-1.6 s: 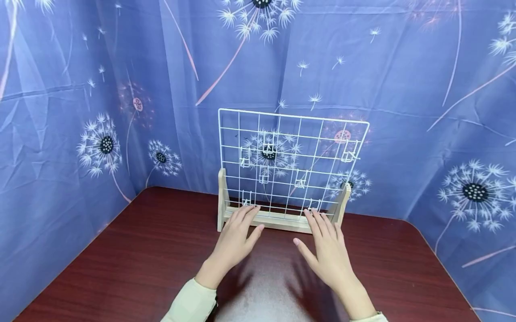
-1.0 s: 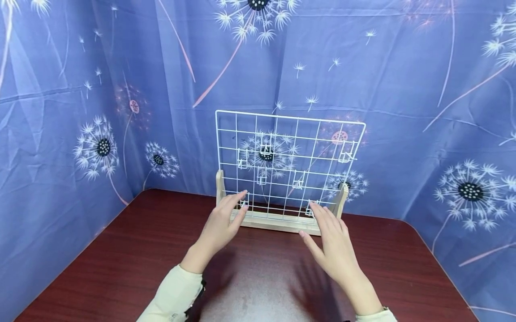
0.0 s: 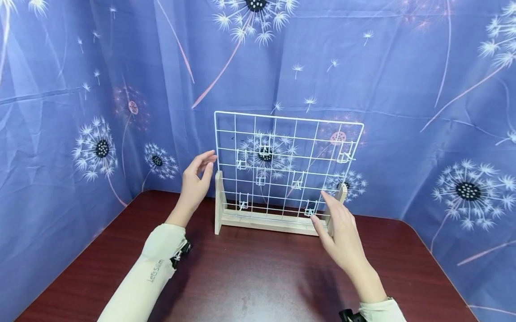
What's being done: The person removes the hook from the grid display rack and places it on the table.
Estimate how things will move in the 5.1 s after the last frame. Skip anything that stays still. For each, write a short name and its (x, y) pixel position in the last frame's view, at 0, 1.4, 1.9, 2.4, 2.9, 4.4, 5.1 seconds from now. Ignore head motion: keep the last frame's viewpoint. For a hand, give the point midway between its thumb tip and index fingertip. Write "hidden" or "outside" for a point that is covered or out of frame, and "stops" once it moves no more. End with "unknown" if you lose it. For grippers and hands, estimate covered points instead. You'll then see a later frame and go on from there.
right hand: (319, 205) (344, 191) (354, 175) (355, 159) (351, 156) stops

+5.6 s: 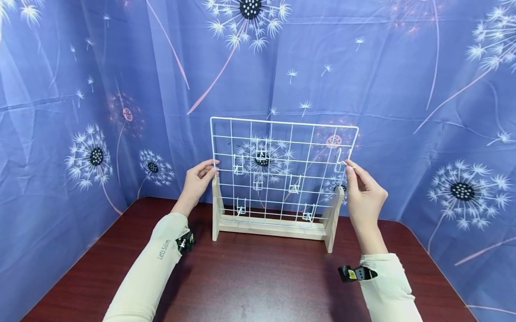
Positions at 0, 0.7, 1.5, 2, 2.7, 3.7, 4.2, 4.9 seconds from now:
white metal hook: (342, 161) (341, 179) (338, 191) (334, 200) (327, 213) (316, 224) (313, 231) (314, 243)
right hand: (351, 164) (350, 184) (348, 197) (342, 207) (334, 217) (323, 235) (321, 244) (322, 254)

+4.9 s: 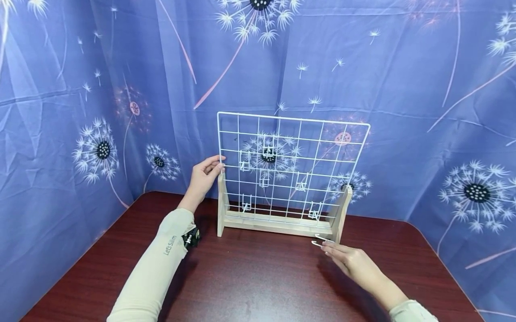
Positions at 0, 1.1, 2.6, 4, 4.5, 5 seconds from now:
white metal hook: (321, 242) (319, 253) (319, 258) stops
right hand: (329, 254) (324, 261) (326, 271) (321, 222) (321, 216) (320, 214)

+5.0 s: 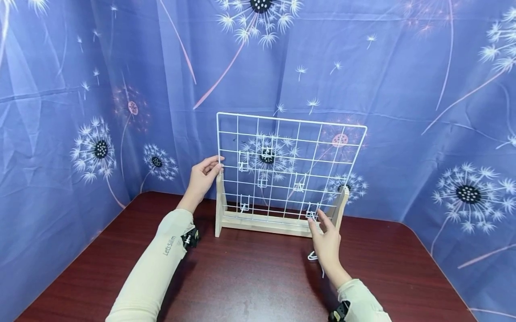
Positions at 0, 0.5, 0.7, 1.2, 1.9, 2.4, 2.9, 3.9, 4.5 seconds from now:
white metal hook: (311, 213) (311, 213) (311, 211) (310, 211) (312, 209) (313, 207) (312, 208) (308, 212) (303, 220)
right hand: (317, 214) (316, 214) (314, 214) (314, 214) (317, 210) (318, 208) (318, 207) (317, 215) (309, 226)

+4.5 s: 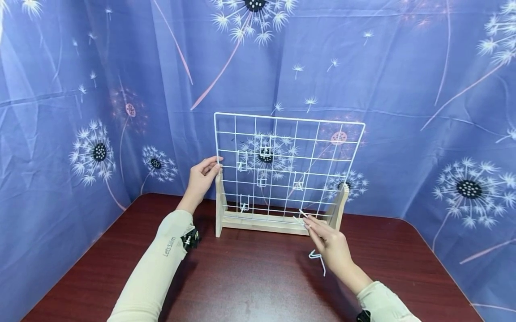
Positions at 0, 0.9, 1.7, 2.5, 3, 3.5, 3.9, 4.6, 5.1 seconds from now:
white metal hook: (302, 218) (296, 240) (295, 248) (294, 252) (294, 253) (293, 256) (293, 257) (296, 260) (296, 260)
right hand: (309, 225) (300, 246) (300, 254) (298, 257) (297, 261) (297, 265) (296, 269) (296, 266) (300, 240)

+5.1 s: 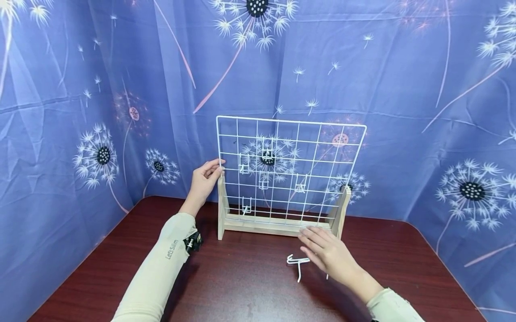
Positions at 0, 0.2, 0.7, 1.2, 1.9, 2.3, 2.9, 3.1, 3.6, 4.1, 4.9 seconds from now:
right hand: (302, 243) (308, 232) (311, 205) (309, 195) (305, 185) (304, 186) (305, 185) (305, 184) (306, 182) (307, 184) (307, 193)

